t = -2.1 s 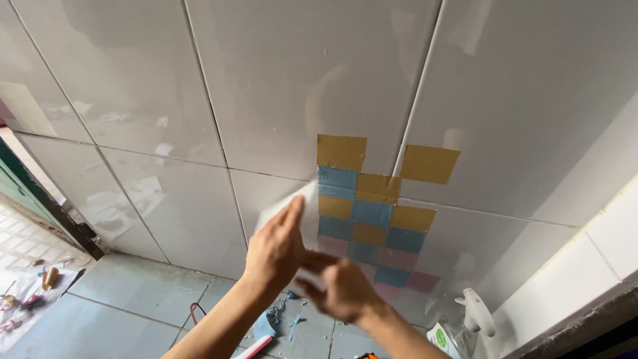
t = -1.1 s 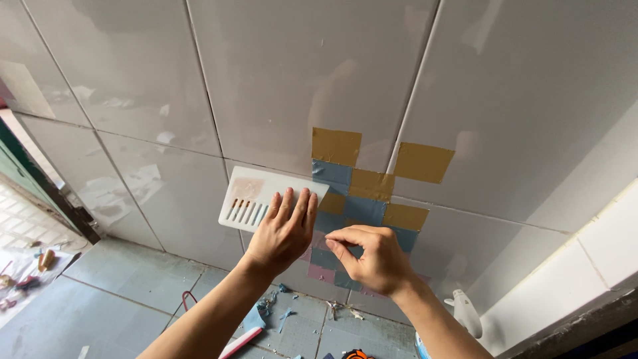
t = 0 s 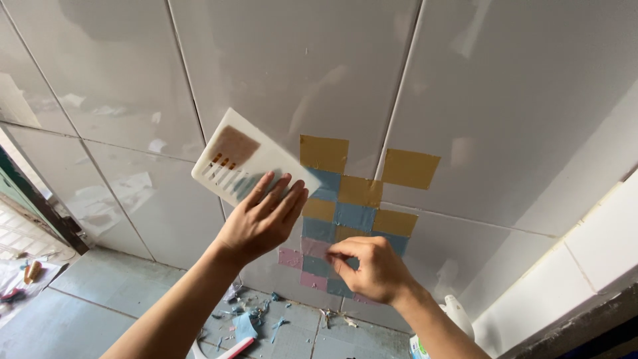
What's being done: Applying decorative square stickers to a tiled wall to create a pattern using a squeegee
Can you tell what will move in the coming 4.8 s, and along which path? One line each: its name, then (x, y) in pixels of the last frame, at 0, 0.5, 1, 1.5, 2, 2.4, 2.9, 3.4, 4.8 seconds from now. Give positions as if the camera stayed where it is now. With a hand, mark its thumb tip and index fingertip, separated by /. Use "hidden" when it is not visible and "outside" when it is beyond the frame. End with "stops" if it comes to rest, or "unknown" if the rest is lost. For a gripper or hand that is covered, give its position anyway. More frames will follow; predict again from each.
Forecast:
white slotted plastic scraper: (252, 168) (245, 168) (248, 179) (274, 176) (279, 165) (256, 152) (225, 209) (351, 356) outside
yellow square sticker: (233, 149) (229, 150) (236, 160) (260, 156) (266, 144) (237, 132) (212, 193) outside (329, 341)
left hand: (294, 201)/(304, 192) (282, 204)/(294, 193) (289, 215)/(298, 208) (302, 218)/(315, 209) (305, 209)/(321, 201) (298, 196)/(314, 190) (260, 252)/(263, 248) outside (340, 347)/(344, 326)
right hand: (327, 258)/(325, 256) (319, 255)/(317, 251) (321, 221)/(318, 195) (418, 36)/outside unknown

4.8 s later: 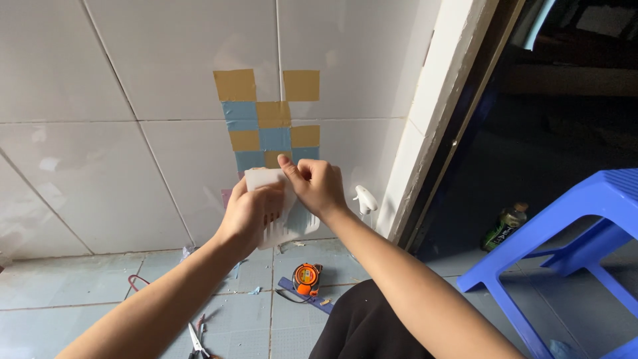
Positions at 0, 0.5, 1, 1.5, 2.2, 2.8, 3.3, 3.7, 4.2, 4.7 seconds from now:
white slotted plastic scraper: (286, 209) (295, 214) (314, 206) (308, 209) (289, 222) (271, 272) (320, 247) (314, 298) (265, 319) (255, 296)
yellow square sticker: (272, 197) hidden hidden hidden (287, 203) (270, 258) (247, 327) (250, 264) (236, 284) (240, 275)
left hand: (279, 196)/(280, 185) (308, 176)/(301, 171) (315, 178)/(315, 176) (290, 192)/(293, 189) (279, 186)/(280, 188) (265, 249)/(257, 249) (240, 319)/(243, 297) (271, 272)/(247, 250) (249, 292)/(234, 272) (237, 283)/(233, 278)
right hand: (282, 157)/(302, 186) (312, 163)/(311, 174) (327, 157)/(318, 188) (307, 152)/(301, 191) (291, 192)/(274, 211) (301, 201)/(280, 242) (342, 195)/(325, 223) (269, 244)/(256, 258) (239, 277)/(242, 293) (240, 279)/(235, 269)

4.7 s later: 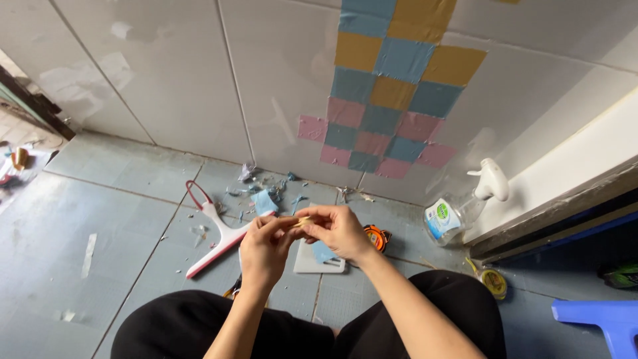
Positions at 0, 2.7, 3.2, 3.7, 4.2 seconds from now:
yellow square sticker: (301, 222) hidden hidden outside (232, 318)

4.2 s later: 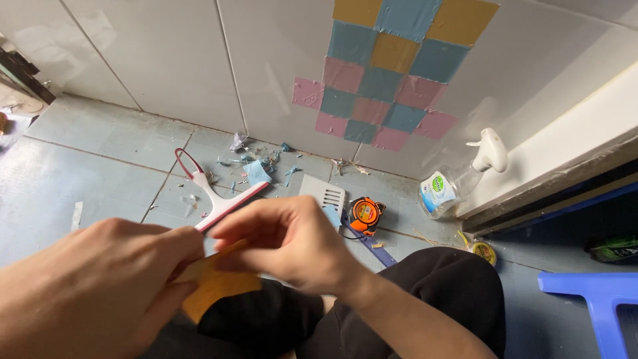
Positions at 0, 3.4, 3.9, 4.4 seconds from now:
yellow square sticker: (219, 284) (199, 300) (102, 357) (344, 178)
right hand: (224, 260)/(215, 238) (197, 323)/(193, 302) outside/(118, 327) (344, 191)/(336, 172)

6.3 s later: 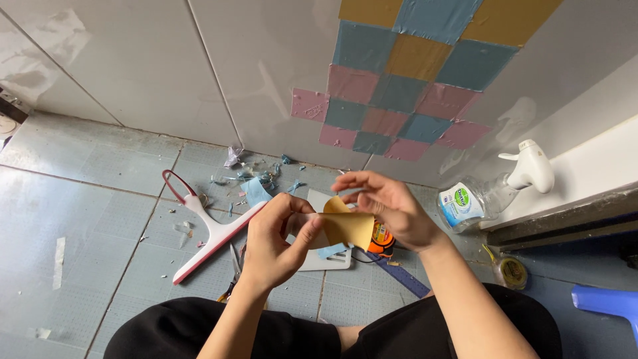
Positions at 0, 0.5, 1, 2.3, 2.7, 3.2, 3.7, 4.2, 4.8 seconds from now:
yellow square sticker: (347, 229) (345, 212) (392, 174) (339, 200) (333, 197) (331, 191) (329, 188) (400, 121) outside
yellow sticker with pale backing: (337, 206) (320, 217) (337, 213) (349, 223) stops
left hand: (320, 217)/(313, 218) (316, 219)/(303, 220) (328, 212)/(321, 204) (316, 195)/(312, 195) (304, 199)/(312, 202) (315, 198)/(316, 169) (319, 199)/(314, 166) (372, 116)/(361, 64) outside
right hand: (358, 196)/(338, 181) (348, 205)/(340, 187) (384, 177)/(402, 139) (345, 198)/(349, 174) (352, 194)/(350, 197) (343, 199)/(344, 171) (342, 199)/(341, 178) (407, 136)/(407, 122) outside

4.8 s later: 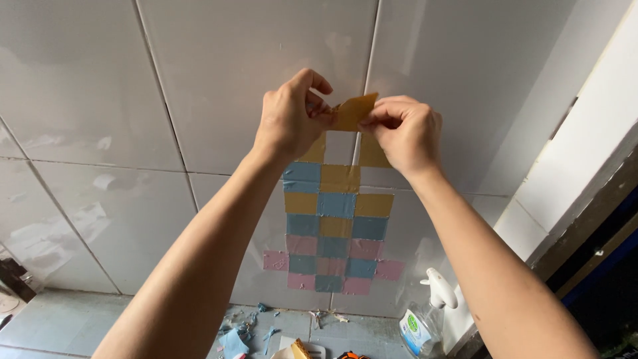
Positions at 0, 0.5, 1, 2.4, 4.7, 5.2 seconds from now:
white slotted plastic scraper: (301, 351) (301, 351) (301, 351) (301, 351) outside (316, 337)
yellow sticker with pale backing: (296, 350) (296, 350) (296, 350) (296, 350) (296, 350) (347, 217)
left hand: (336, 121)/(327, 95) (328, 125)/(323, 95) (327, 126)/(316, 98) (325, 133)/(306, 102) outside (303, 295)/(318, 276)
right hand: (369, 126)/(365, 120) (361, 124)/(359, 124) (361, 124)/(360, 128) (362, 129)/(388, 125) (341, 125)/(384, 121) (346, 336)/(321, 239)

